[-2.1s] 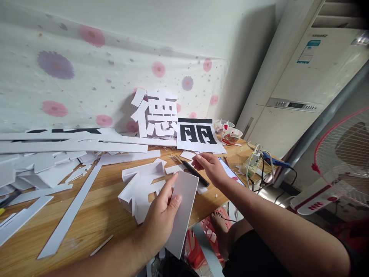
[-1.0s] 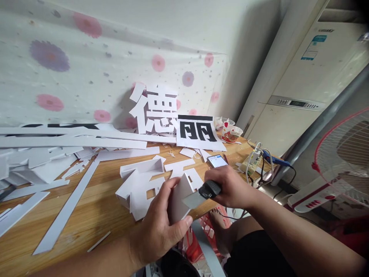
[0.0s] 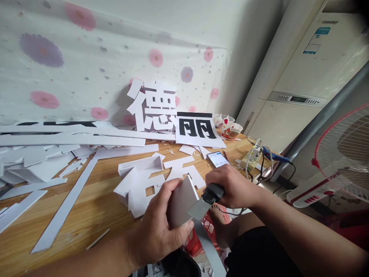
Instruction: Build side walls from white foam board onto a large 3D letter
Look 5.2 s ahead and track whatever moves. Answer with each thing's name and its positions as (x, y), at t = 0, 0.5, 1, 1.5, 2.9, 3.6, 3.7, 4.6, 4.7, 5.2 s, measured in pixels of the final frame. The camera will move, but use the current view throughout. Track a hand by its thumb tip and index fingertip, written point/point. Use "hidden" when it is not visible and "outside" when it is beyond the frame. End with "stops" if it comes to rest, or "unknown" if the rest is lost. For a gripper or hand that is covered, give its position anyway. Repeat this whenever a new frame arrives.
white foam board strip: (182, 203) (186, 209) (187, 210) (188, 212) (188, 216) (187, 168) (164, 192) (149, 209) stops
black utility knife: (210, 196) (208, 189) (208, 188) (207, 184) (182, 167) stops
left hand: (187, 219)/(182, 184) (188, 221)/(187, 189) (186, 221)/(189, 188) (190, 221)/(192, 190) (181, 191)/(171, 170) (155, 165)/(155, 154) (139, 178)/(145, 177) (132, 210)/(134, 213) stops
right hand: (210, 194)/(216, 195) (209, 189)/(213, 190) (208, 188)/(213, 188) (206, 184)/(210, 184) (189, 179)/(190, 186) (196, 169)/(186, 161) (182, 186)/(170, 176) (158, 204)/(145, 202) stops

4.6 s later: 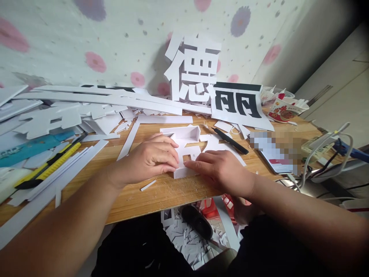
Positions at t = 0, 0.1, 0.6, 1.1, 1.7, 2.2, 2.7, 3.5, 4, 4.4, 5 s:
white foam board strip: (190, 172) (190, 172) (190, 171) (189, 171) (189, 172) (205, 166) (206, 167) (202, 171) (195, 170) stops
black utility knife: (229, 141) (229, 141) (229, 141) (229, 141) (229, 141) (229, 141) (231, 124) (303, 190) (265, 192) (234, 195) (227, 202)
right hand: (198, 169)/(185, 165) (198, 169)/(186, 165) (198, 169)/(186, 165) (198, 169)/(185, 165) (197, 169)/(186, 167) (224, 138)/(215, 133) (232, 135)/(219, 128) (243, 190)/(247, 188) (224, 190)/(221, 184) (200, 192)/(204, 188) (195, 196)/(199, 191)

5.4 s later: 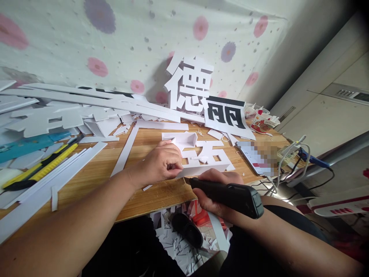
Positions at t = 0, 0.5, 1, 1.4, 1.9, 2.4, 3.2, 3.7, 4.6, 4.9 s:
white foam board strip: (197, 170) (200, 169) (202, 169) (201, 170) (197, 168) (197, 166) (156, 186) (136, 181) (143, 176) (144, 175)
black utility knife: (225, 195) (225, 196) (240, 202) (285, 145) (233, 168) (254, 166) outside (184, 230) (154, 224) (153, 224)
left hand: (184, 169)/(178, 173) (182, 165)/(178, 171) (182, 167)/(178, 173) (178, 167)/(177, 172) (190, 160)/(189, 165) (197, 168)/(196, 157) (124, 226)/(125, 233) (109, 211)/(110, 217) (117, 203)/(118, 208) (117, 203)/(119, 209)
right hand: (198, 191)/(202, 187) (196, 193)/(201, 189) (199, 191)/(203, 186) (235, 142)/(236, 133) (221, 164)/(208, 156) (230, 161)/(218, 156) (222, 256)/(193, 206) (191, 225)/(169, 184) (176, 228)/(150, 196) (175, 228)/(150, 197)

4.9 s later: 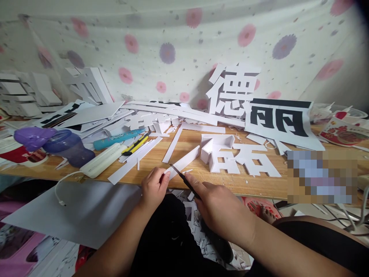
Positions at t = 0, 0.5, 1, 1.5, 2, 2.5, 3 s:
white foam board strip: (183, 162) (183, 161) (184, 162) (184, 161) (187, 148) stops
black utility knife: (189, 184) (184, 180) (184, 182) (185, 186) (188, 186) (169, 159) (259, 143)
small white foam board piece: hidden hidden hidden hidden (169, 172) (154, 169) (190, 151)
left hand: (167, 172)/(168, 177) (168, 172)/(167, 177) (167, 172)/(168, 177) (168, 173)/(167, 177) (167, 172)/(166, 177) (149, 167)/(151, 171) (192, 141)/(188, 146)
right hand: (202, 200)/(187, 173) (205, 200)/(185, 175) (204, 202)/(184, 175) (202, 203)/(184, 179) (203, 201)/(184, 176) (177, 170)/(167, 152) (264, 152)/(255, 137)

